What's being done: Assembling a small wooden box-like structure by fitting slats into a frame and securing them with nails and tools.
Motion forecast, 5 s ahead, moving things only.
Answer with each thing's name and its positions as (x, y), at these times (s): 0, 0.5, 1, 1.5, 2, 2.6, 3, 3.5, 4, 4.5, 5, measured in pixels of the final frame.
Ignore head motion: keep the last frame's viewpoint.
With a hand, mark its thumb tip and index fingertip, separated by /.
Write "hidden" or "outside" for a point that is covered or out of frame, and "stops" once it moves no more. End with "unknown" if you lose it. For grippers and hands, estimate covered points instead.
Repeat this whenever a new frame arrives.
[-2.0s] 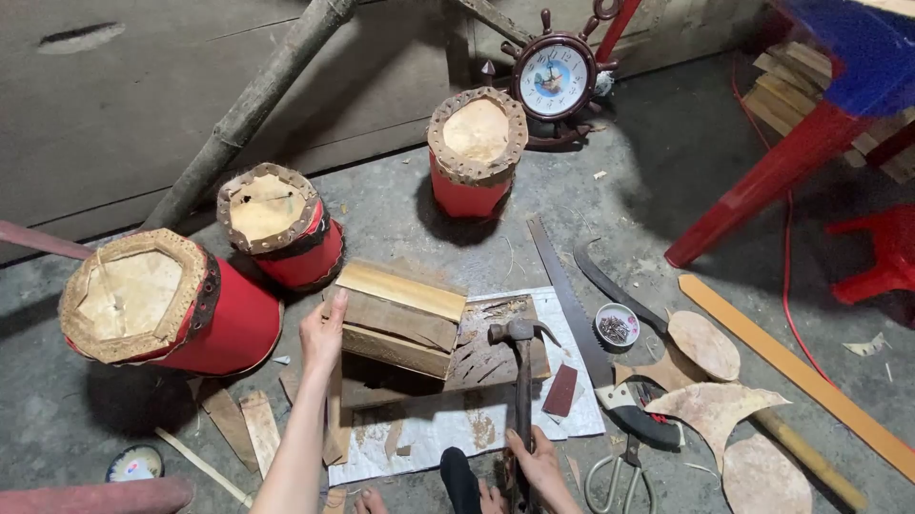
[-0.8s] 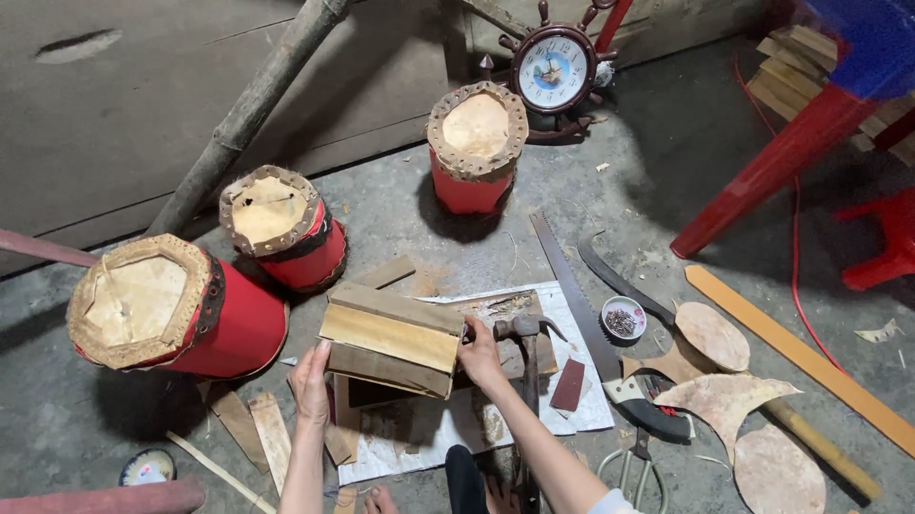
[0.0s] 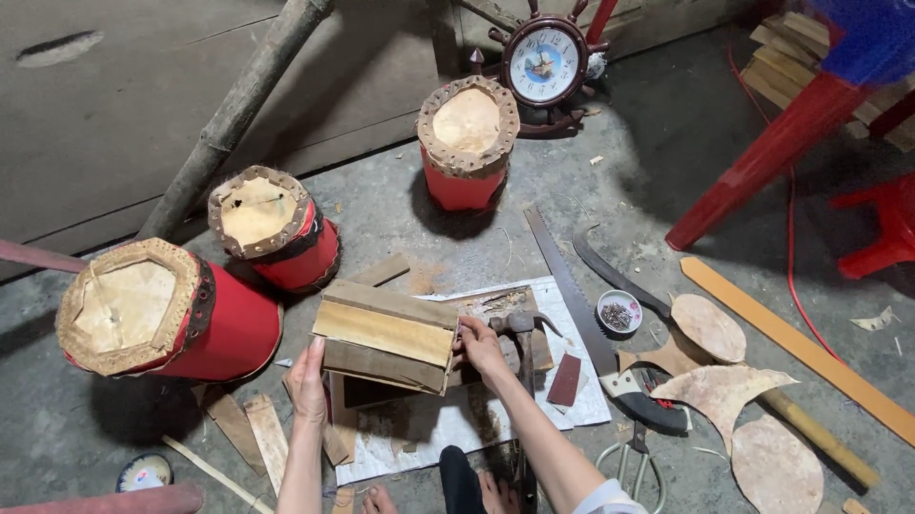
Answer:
claw hammer: (526, 374) (526, 374) (526, 374) (526, 374) (526, 374) (526, 374) (526, 374) (530, 384) (487, 404) stops
left hand: (317, 345)/(328, 338) (322, 335)/(330, 338) (308, 325)/(318, 329) (311, 320)/(321, 326) (334, 311)/(338, 327) (353, 302)/(347, 317) (348, 306)/(335, 314) (349, 307)/(342, 313) stops
right hand: (463, 328)/(456, 319) (454, 340)/(452, 322) (450, 339)/(448, 323) (447, 345)/(452, 323) (458, 349)/(460, 330) (458, 345)/(456, 330) (505, 377)/(517, 357) (518, 408)/(520, 409) (486, 445)/(485, 444) (483, 442)/(482, 441) (479, 440)/(481, 438)

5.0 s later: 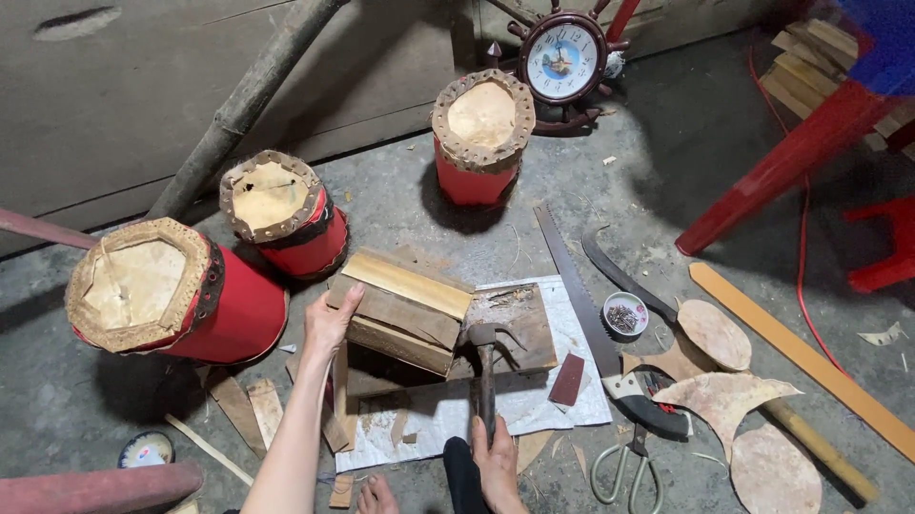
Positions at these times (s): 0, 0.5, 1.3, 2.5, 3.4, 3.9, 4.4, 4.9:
claw hammer: (486, 387) (486, 385) (480, 381) (470, 375) stops

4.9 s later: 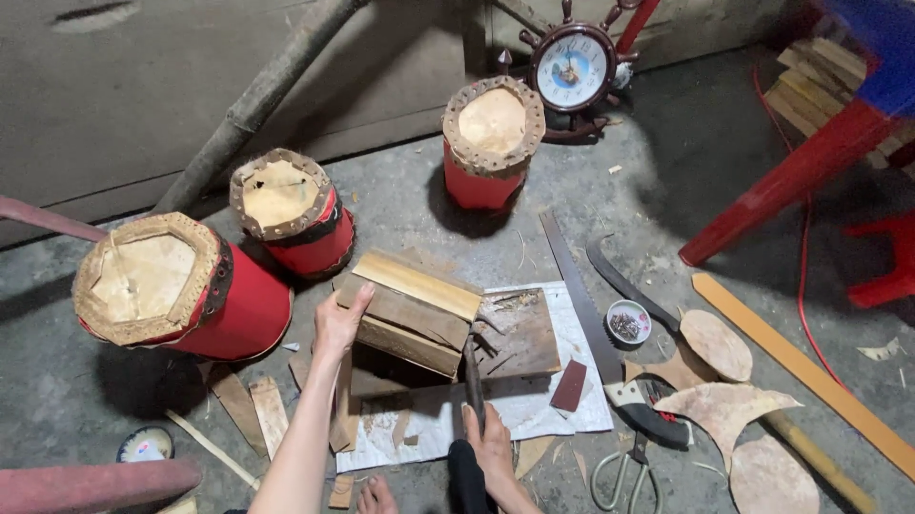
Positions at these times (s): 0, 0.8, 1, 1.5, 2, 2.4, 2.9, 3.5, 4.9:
slatted wooden drum shell: (410, 314) (405, 313) (404, 315) (399, 312) (391, 317) (387, 320) (377, 325) (367, 316) (362, 267)
claw hammer: (473, 378) (533, 377) (532, 378) (533, 380) (541, 391) stops
left hand: (370, 290)/(362, 295) (360, 290)/(358, 292) (360, 290)/(356, 294) (355, 290)/(350, 291) (347, 295)/(345, 295) (348, 295)/(340, 300) (319, 299)/(317, 308) (295, 288)/(292, 295) (257, 237)/(263, 239)
right hand: (467, 415)/(470, 414) (530, 395)/(527, 409) (534, 396)/(528, 413) (527, 401)/(524, 419) (547, 385)/(550, 379) (469, 343)/(472, 336) (465, 341)/(457, 335) (455, 332)/(452, 332) (486, 279)/(483, 270)

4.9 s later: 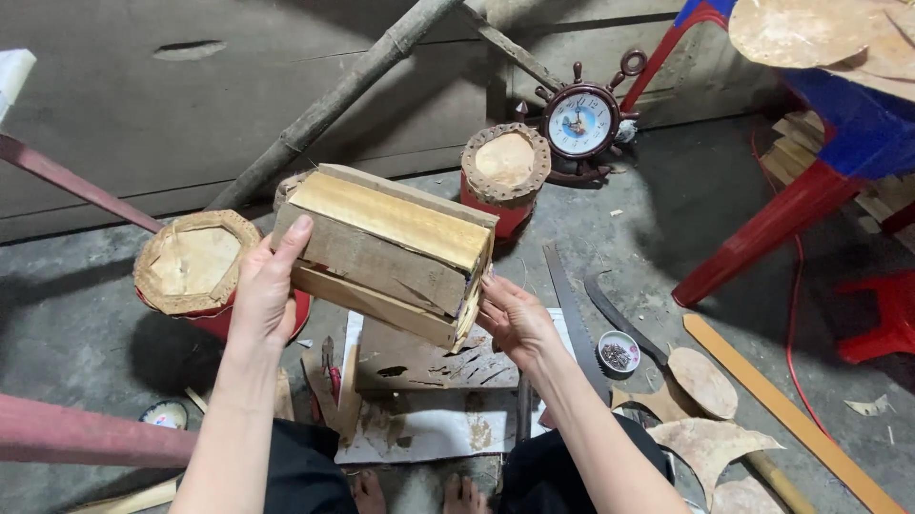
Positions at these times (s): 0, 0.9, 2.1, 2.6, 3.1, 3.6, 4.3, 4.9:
slatted wooden drum shell: (383, 257) (397, 259) (367, 282) (373, 281) (381, 276) (378, 282) (373, 283) (370, 281)
left hand: (307, 218)/(310, 222) (319, 220)/(333, 225) (258, 250)/(270, 247) (269, 252)/(279, 247) (282, 246)/(295, 241) (267, 246)/(286, 250) (269, 247)/(288, 247) (236, 251)/(263, 240)
right hand: (486, 282)/(484, 276) (492, 280)/(493, 274) (469, 295)/(464, 281) (477, 293)/(471, 281) (476, 292)/(472, 282) (500, 283)/(481, 284) (466, 299)/(462, 288) (469, 301)/(466, 285)

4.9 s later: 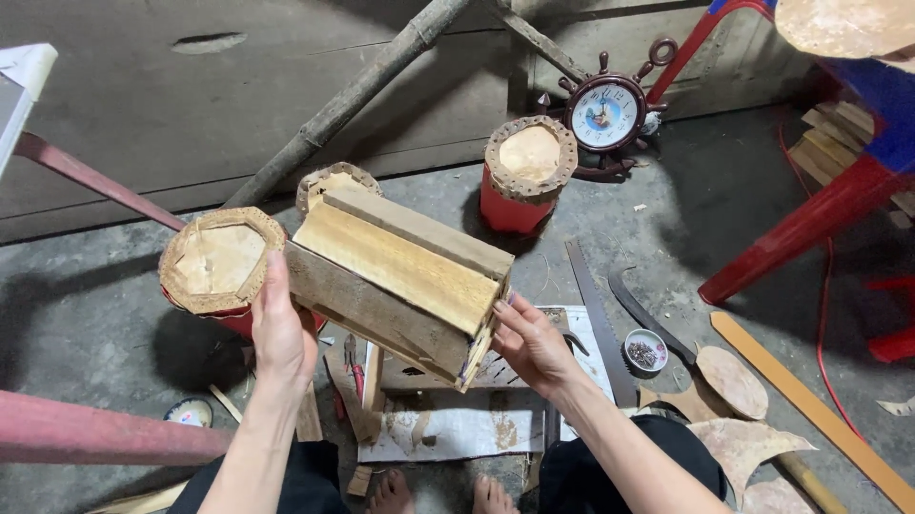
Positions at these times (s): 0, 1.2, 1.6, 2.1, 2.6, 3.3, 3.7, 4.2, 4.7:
slatted wooden drum shell: (397, 286) (380, 293) (379, 296) (363, 305) (359, 311) (358, 305) (362, 321) (392, 340) (402, 330)
left hand: (266, 256)/(291, 244) (244, 256)/(280, 248) (256, 242)/(292, 249) (240, 256)/(278, 255) (254, 250)/(287, 245) (238, 250)/(274, 248) (252, 242)/(281, 246) (310, 252)/(326, 267) (288, 249)/(327, 256)
right hand: (497, 305)/(492, 288) (473, 319)/(479, 282) (481, 318)/(479, 285) (480, 325)/(469, 290) (458, 334)/(453, 295) (490, 299)/(465, 292) (458, 320)/(449, 303) (442, 356)/(443, 322) (461, 355)/(446, 322)

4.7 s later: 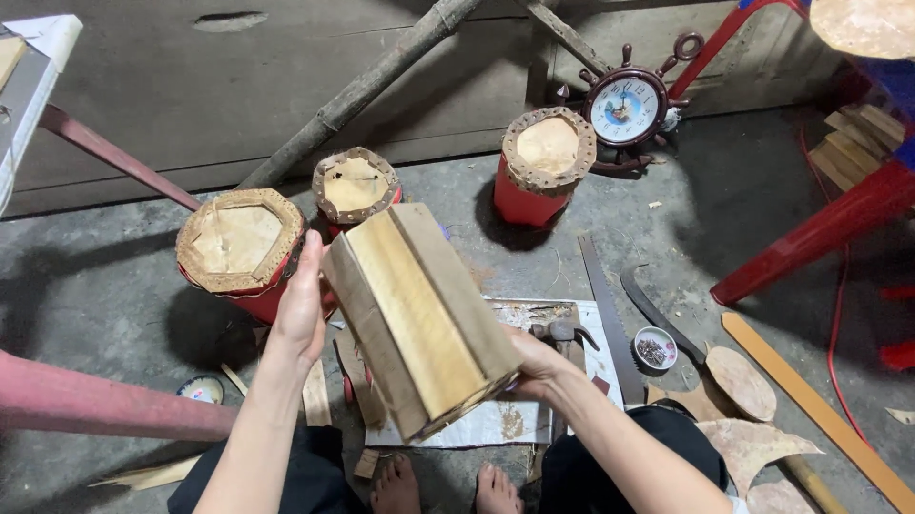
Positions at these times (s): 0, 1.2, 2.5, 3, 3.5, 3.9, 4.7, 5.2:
slatted wooden drum shell: (419, 318) (472, 305) (465, 321) (465, 320) (464, 324) (469, 327) stops
pale wooden slat: (316, 395) (316, 395) (316, 395) (316, 395) (316, 395) (316, 395) (298, 401) (209, 385)
left hand: (311, 233)/(347, 242) (382, 266)/(389, 273) (414, 301)/(415, 306) (415, 305)/(415, 316) (416, 323)/(414, 331) (297, 361)/(296, 364) (333, 427)/(318, 431) (277, 381)/(280, 381)
right hand: (476, 346)/(461, 313) (564, 290)/(526, 310) (530, 330)/(508, 345) (536, 328)/(523, 348) (515, 316)/(515, 321) (518, 316)/(521, 319) (527, 318)/(528, 320) (529, 313)/(541, 315)

